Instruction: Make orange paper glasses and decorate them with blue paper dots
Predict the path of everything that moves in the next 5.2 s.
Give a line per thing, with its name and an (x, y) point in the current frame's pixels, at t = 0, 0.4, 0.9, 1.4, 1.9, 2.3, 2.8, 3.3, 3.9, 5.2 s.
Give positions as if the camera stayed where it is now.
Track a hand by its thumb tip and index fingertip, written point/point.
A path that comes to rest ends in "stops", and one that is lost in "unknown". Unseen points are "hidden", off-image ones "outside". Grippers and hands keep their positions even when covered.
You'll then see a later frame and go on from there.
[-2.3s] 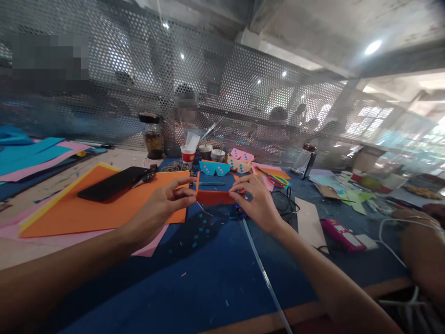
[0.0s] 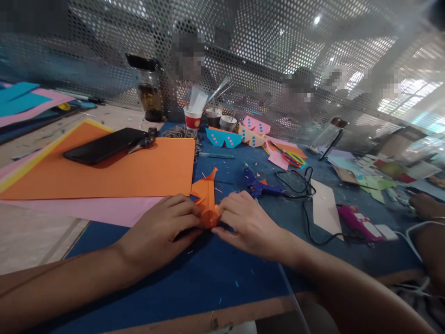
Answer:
left hand: (202, 224)/(205, 231) (202, 221)/(203, 229) (202, 221)/(201, 229) (200, 221)/(198, 227) (203, 220)/(200, 227) (202, 221)/(199, 226) (205, 221)/(201, 227) (205, 222)/(201, 227) (205, 221)/(201, 226) (204, 221)/(200, 223)
right hand: (211, 229)/(219, 227) (211, 228)/(220, 226) (211, 226)/(221, 225) (213, 220)/(222, 224) stops

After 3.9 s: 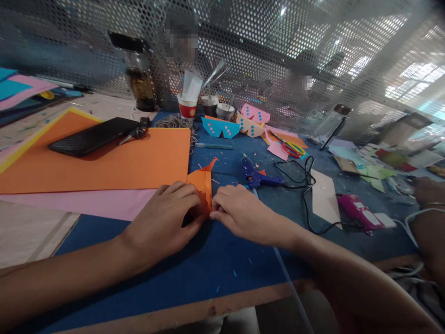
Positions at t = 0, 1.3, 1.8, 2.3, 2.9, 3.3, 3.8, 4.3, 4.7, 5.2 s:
left hand: (202, 213)/(198, 218) (201, 213)/(196, 215) (200, 213)/(197, 215) (201, 213)/(198, 215) (201, 214)/(199, 215) (202, 213)/(199, 215) (199, 212)/(197, 214) (197, 213)/(198, 214) (196, 213)/(197, 215) (193, 214)/(200, 215)
right hand: (209, 215)/(217, 215) (212, 214)/(218, 215) (215, 213)/(218, 214) (215, 213)/(218, 213) (218, 214)/(219, 215) (217, 214)/(220, 213) (215, 213)/(218, 214) (210, 214)/(216, 214) (214, 213)/(217, 212) (216, 215)/(218, 214)

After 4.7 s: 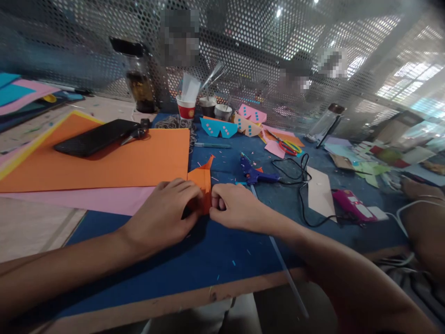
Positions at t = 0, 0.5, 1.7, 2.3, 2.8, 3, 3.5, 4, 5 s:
orange paper glasses: (201, 186) (201, 186) (204, 177) (203, 179) (203, 173) (203, 172) (206, 169) (207, 167) (200, 167)
left hand: (195, 209)/(197, 211) (193, 210)/(199, 211) (201, 192)/(197, 175) (177, 169)/(187, 158) (170, 160)/(180, 154) (169, 160)/(180, 154) (175, 164)/(171, 159) (178, 168)/(174, 158) (176, 164)/(170, 159)
right hand: (213, 209)/(216, 208) (215, 211)/(217, 210) (208, 188)/(206, 188) (234, 164)/(226, 158) (236, 157)/(227, 158) (236, 154)/(227, 155) (236, 153)/(231, 155) (237, 152)/(230, 154) (230, 164)/(227, 156)

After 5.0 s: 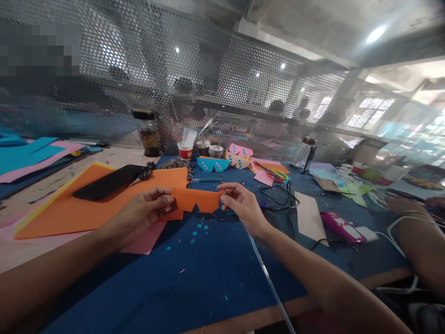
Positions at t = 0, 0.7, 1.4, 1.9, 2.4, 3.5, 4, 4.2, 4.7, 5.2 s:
orange paper glasses: (196, 200) (196, 200) (199, 196) (198, 195) (198, 195) (197, 195) (194, 196) (194, 205) (200, 213) (200, 203)
right hand: (220, 197)/(218, 189) (218, 197)/(224, 190) (224, 191)/(231, 189) (223, 190)/(228, 189) (222, 191)/(226, 190) (220, 196)/(223, 191) (222, 199)/(224, 196) (215, 202)/(215, 198) (192, 230)/(196, 224) (205, 221)/(200, 222)

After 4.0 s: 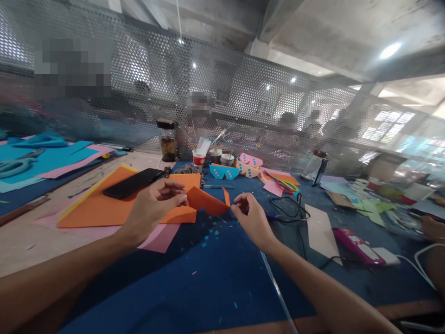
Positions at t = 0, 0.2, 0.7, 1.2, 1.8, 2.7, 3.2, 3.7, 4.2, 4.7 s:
orange paper glasses: (208, 201) (208, 209) (215, 217) (214, 207) (211, 219) stops
left hand: (189, 196)/(182, 189) (190, 198)/(185, 193) (197, 217)/(198, 214) (202, 227)/(202, 227) (202, 238)/(203, 243) (203, 239)/(202, 241) (202, 236)/(199, 241) (198, 238)/(197, 241) (203, 235)/(198, 240) (203, 236)/(199, 240)
right hand: (233, 206)/(235, 203) (228, 209)/(227, 205) (207, 233)/(210, 227) (218, 226)/(213, 226) (211, 247)/(213, 240) (210, 242)/(217, 242) (210, 241)/(217, 242) (213, 238)/(217, 241) stops

